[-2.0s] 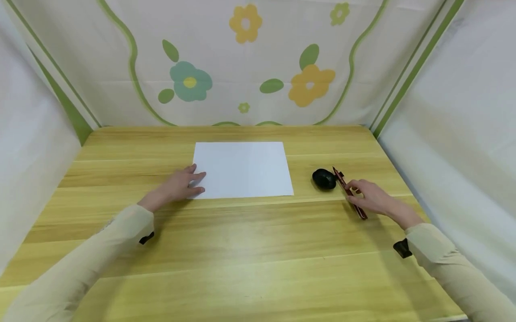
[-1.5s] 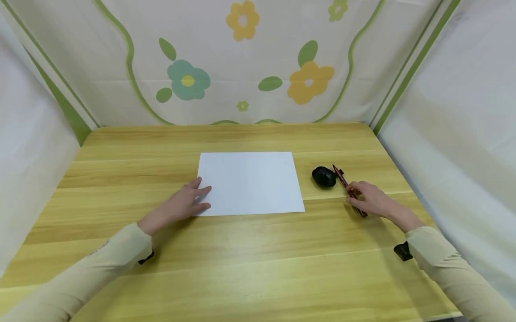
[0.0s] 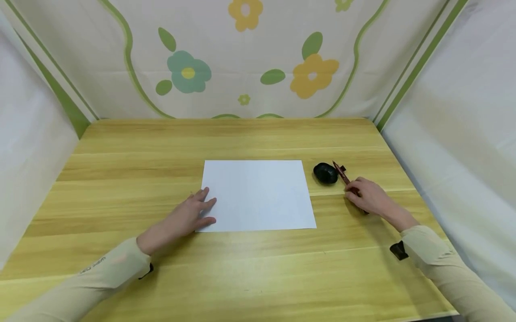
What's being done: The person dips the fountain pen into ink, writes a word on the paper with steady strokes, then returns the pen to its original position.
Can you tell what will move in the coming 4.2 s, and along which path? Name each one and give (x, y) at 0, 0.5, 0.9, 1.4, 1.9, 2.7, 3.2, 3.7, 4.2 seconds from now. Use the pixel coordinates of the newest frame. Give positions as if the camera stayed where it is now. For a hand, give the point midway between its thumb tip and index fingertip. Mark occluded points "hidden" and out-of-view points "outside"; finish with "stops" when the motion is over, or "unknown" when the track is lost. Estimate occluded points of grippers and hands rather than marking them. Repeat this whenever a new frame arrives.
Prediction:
dark red fountain pen: (351, 188) (354, 188) (354, 185) (356, 181) (360, 166) (346, 158) (345, 158) (348, 160) (340, 151)
right hand: (348, 193) (353, 186) (356, 184) (353, 184) (355, 167) (337, 162) (332, 165) (332, 167) (321, 156)

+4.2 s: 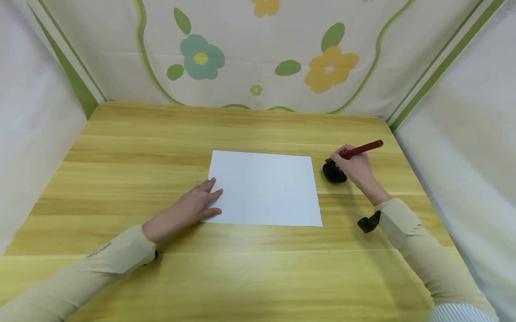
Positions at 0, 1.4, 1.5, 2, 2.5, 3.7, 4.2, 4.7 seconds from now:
dark red fountain pen: (354, 151) (245, 148) (246, 149) (248, 149) (252, 149) (264, 151) (270, 151) (274, 151)
right hand: (334, 155) (229, 154) (229, 154) (231, 155) (236, 155) (249, 155) (254, 156) (258, 156)

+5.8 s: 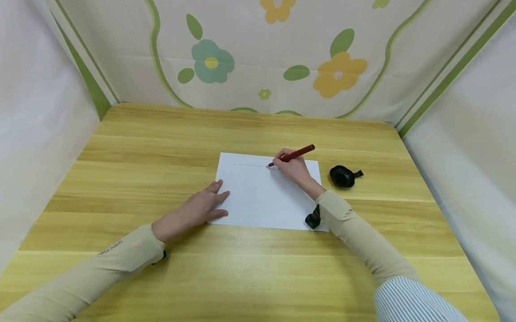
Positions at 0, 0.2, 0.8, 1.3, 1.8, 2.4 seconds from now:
dark red fountain pen: (291, 156) (294, 156) (299, 157) (303, 158) (307, 158) (313, 158)
right hand: (275, 160) (277, 160) (281, 160) (286, 161) (290, 161) (295, 162)

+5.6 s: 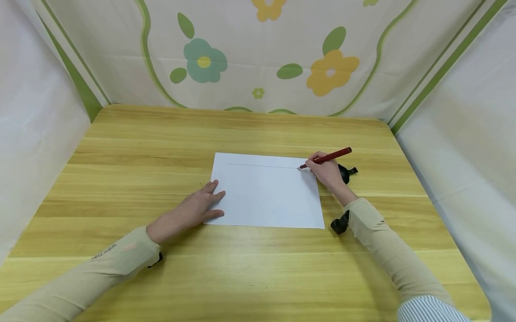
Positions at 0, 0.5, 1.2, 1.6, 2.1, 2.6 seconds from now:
dark red fountain pen: (326, 158) (327, 158) (330, 157) (329, 157) (318, 145) (283, 145)
right hand: (308, 162) (310, 162) (314, 163) (314, 163) (300, 150) (270, 152)

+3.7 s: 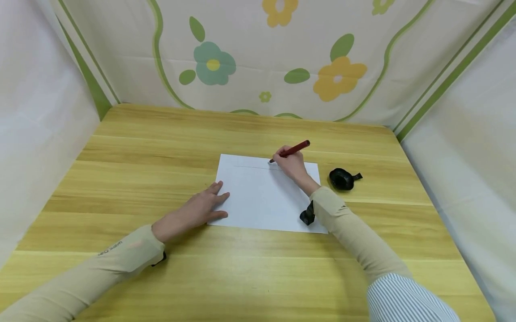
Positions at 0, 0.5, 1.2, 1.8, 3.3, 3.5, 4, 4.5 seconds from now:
dark red fountain pen: (290, 151) (290, 155) (291, 158) (290, 160) (288, 167) (288, 169) (285, 173) (283, 175)
right hand: (275, 156) (275, 159) (275, 162) (275, 166) (271, 173) (271, 175) (268, 179) (266, 181)

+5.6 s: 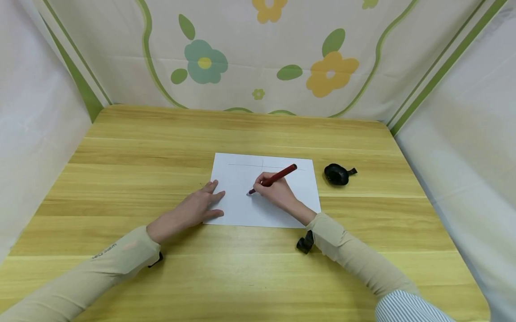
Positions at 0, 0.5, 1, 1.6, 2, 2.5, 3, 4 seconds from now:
dark red fountain pen: (273, 179) (272, 181) (271, 182) (269, 185) (266, 188) (265, 189) (263, 192) (259, 196)
right hand: (255, 188) (253, 189) (252, 191) (249, 194) (246, 197) (245, 199) (243, 201) (239, 208)

